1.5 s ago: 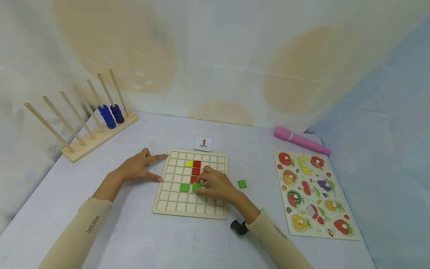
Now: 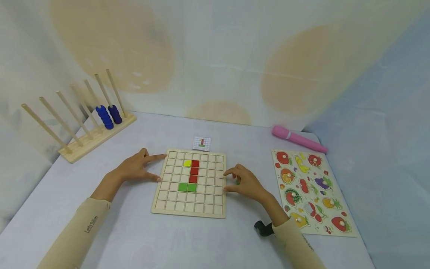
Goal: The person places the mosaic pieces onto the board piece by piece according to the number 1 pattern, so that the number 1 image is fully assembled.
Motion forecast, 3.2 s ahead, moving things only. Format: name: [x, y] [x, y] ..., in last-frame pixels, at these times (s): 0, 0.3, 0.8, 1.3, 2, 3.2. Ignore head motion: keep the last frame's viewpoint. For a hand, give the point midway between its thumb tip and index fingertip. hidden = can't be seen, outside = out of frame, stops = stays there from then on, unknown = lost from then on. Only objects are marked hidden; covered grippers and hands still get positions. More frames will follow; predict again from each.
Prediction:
green square mosaic tile: [241, 183] [241, 183] [240, 183] [241, 184] [230, 183] [202, 186]
right hand: [224, 183] [232, 182] [239, 184] [243, 185] [231, 185] [204, 189]

